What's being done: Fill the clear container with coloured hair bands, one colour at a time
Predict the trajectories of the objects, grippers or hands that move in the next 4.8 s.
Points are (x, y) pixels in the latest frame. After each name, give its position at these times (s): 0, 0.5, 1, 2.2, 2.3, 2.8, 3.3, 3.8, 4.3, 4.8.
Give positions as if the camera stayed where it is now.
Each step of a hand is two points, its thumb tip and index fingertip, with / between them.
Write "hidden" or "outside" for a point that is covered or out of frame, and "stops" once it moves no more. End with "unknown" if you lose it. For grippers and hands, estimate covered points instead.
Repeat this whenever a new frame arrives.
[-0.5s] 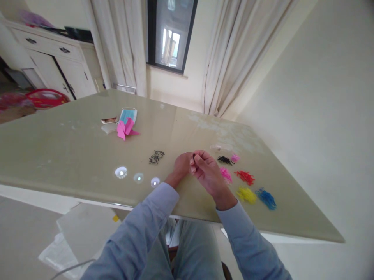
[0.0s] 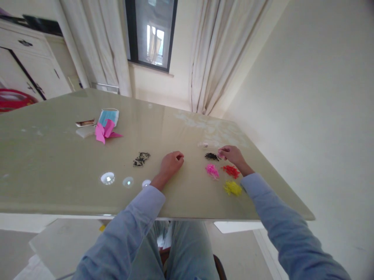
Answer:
left hand: (181, 158)/(184, 158) (180, 157)/(183, 157) (180, 157)/(183, 157) (160, 161)/(162, 160) (147, 162)/(149, 160) (135, 165)/(135, 166) (138, 164)/(137, 163) (134, 165)/(135, 162) (131, 166)/(134, 163) (129, 162)/(131, 160)
right hand: (218, 151)/(219, 154) (224, 151)/(222, 155) (224, 158)/(220, 158) (179, 166)/(173, 167) stops

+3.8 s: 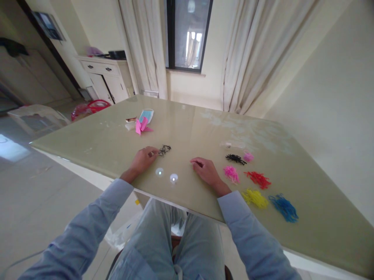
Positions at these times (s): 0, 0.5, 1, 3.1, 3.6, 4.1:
black hair band: (160, 152) (160, 151) (157, 151) (236, 152) hidden hidden
left hand: (157, 154)/(159, 153) (155, 155)/(158, 153) (153, 151)/(156, 151) (230, 151)/(237, 152) (229, 150)/(232, 150) (210, 160)/(212, 160)

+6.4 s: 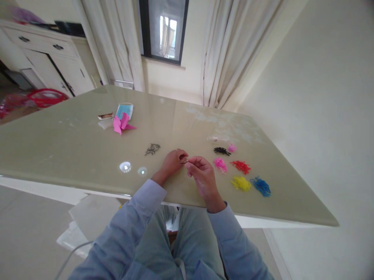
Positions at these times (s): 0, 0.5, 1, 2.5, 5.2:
black hair band: (184, 163) (206, 156) (228, 150) hidden hidden
black hair band: hidden hidden hidden (146, 153) (219, 140)
left hand: (185, 160)/(187, 160) (184, 157)/(187, 157) (184, 157)/(187, 157) (145, 156)/(144, 153) (217, 139)/(218, 140)
right hand: (187, 164)/(189, 162) (209, 157)/(211, 155) (230, 150)/(230, 150) (190, 159)/(188, 161) (189, 161)/(187, 162)

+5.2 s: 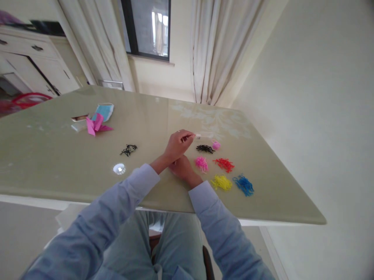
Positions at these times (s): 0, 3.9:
left hand: (193, 136)/(195, 138) (167, 154)/(170, 154)
right hand: (168, 161)/(167, 162) (141, 137)/(144, 142)

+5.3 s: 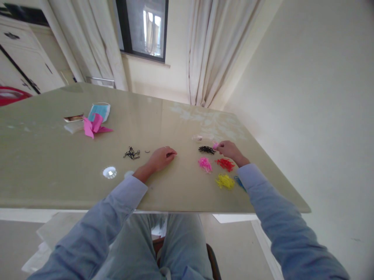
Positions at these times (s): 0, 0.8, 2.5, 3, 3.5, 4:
black hair band: (147, 152) hidden (196, 158) (207, 147) (210, 144) hidden
left hand: (174, 154)/(176, 156) (158, 148)/(159, 146) (198, 161)/(195, 159) (205, 147)/(208, 147) (208, 143)/(211, 146) (184, 146)/(185, 146)
right hand: (215, 148)/(218, 153) (174, 164)/(174, 168) (177, 166)/(176, 168) unknown

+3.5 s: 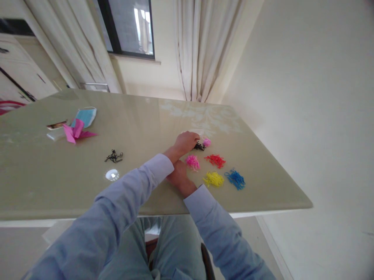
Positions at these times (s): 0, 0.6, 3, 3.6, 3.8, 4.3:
black hair band: hidden hidden (138, 149) (202, 145) hidden hidden
left hand: (196, 140)/(199, 142) (167, 145)/(169, 145) unknown

